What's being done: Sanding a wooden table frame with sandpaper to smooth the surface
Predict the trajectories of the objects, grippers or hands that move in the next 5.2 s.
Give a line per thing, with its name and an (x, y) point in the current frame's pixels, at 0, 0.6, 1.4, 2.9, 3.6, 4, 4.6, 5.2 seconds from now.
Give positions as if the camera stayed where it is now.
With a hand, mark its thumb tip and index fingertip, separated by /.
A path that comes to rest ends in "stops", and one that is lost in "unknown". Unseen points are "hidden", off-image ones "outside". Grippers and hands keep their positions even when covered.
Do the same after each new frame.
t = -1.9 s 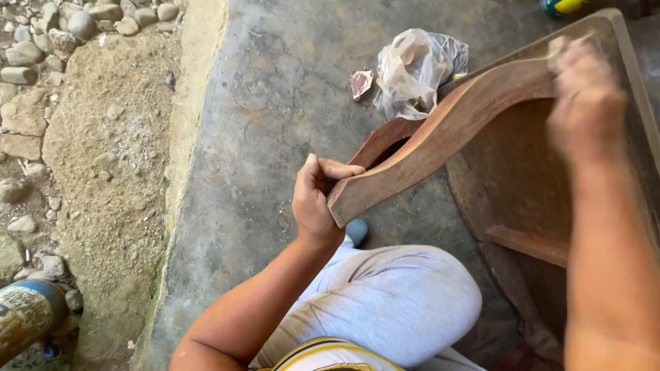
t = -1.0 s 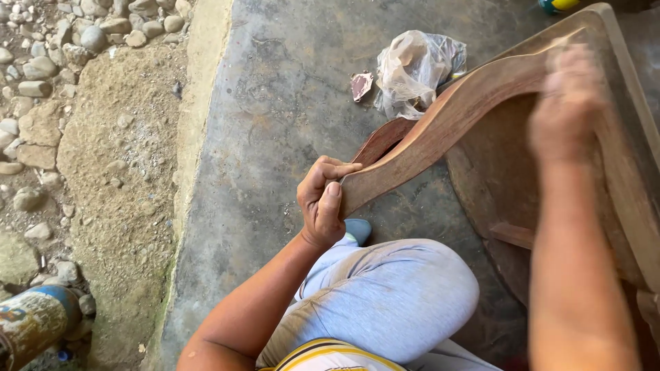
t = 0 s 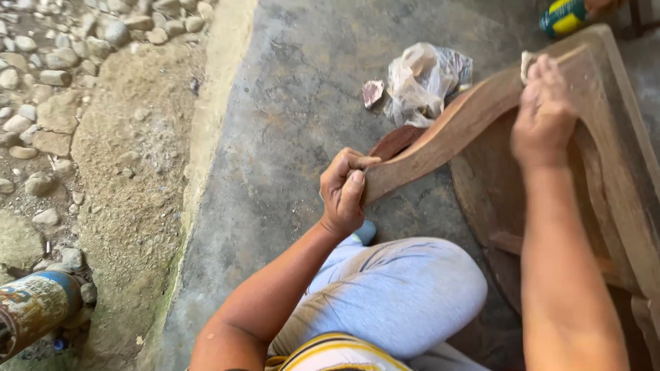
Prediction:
folded piece of sandpaper: (530, 66) (491, 85) (437, 128) (446, 130) (462, 120) (465, 110) (561, 65) (582, 51)
right hand: (522, 90)/(517, 67) (472, 124)/(467, 103) (434, 163)/(427, 138) (423, 163)/(416, 149) (452, 151)/(448, 138) (472, 135)/(467, 116) (557, 97)/(547, 85) (595, 78)/(583, 64)

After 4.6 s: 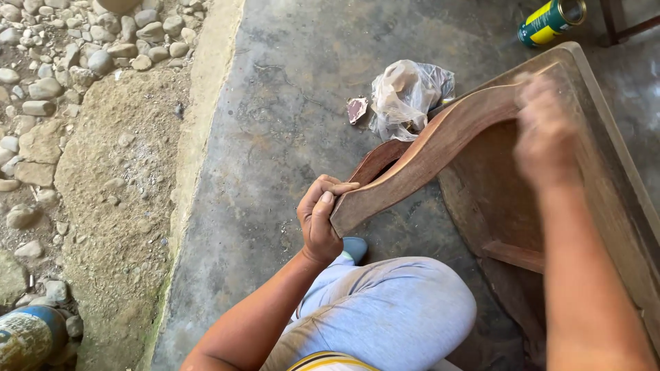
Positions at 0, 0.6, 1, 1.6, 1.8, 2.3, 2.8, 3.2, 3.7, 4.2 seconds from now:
folded piece of sandpaper: (527, 86) (547, 70) (583, 123) (459, 116) (437, 126) (410, 151) (380, 179) (338, 230) (437, 149) (361, 211)
left hand: (331, 198)/(358, 192) (327, 193)/(354, 186) (332, 199)/(356, 192) (325, 210)/(349, 203) (328, 215)/(350, 208) (337, 209)/(356, 204) (308, 186)/(355, 184) (330, 188)/(352, 186) (330, 190)/(347, 196) (333, 193)/(352, 197)
right hand: (526, 116)/(516, 104) (561, 95)/(549, 82) (592, 150)/(582, 126) (464, 141)/(463, 120) (443, 153)/(435, 131) (401, 185)/(396, 168) (383, 206)/(381, 186) (344, 256)/(341, 240) (413, 183)/(413, 167) (375, 231)/(370, 209)

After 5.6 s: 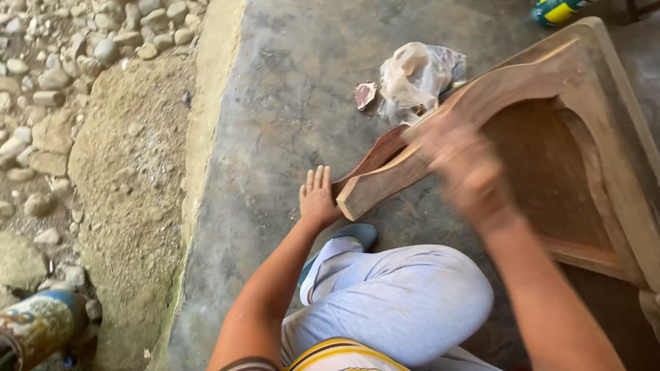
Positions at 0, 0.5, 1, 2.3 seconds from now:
folded piece of sandpaper: (419, 132) (458, 115) (579, 63) (560, 51)
left hand: (343, 203)/(326, 169) (336, 195)/(332, 177) (348, 201)/(337, 179) (356, 214)/(339, 190)
right hand: (441, 157)/(436, 153) (462, 145)/(457, 140) (576, 90)/(571, 70) (561, 87)/(553, 62)

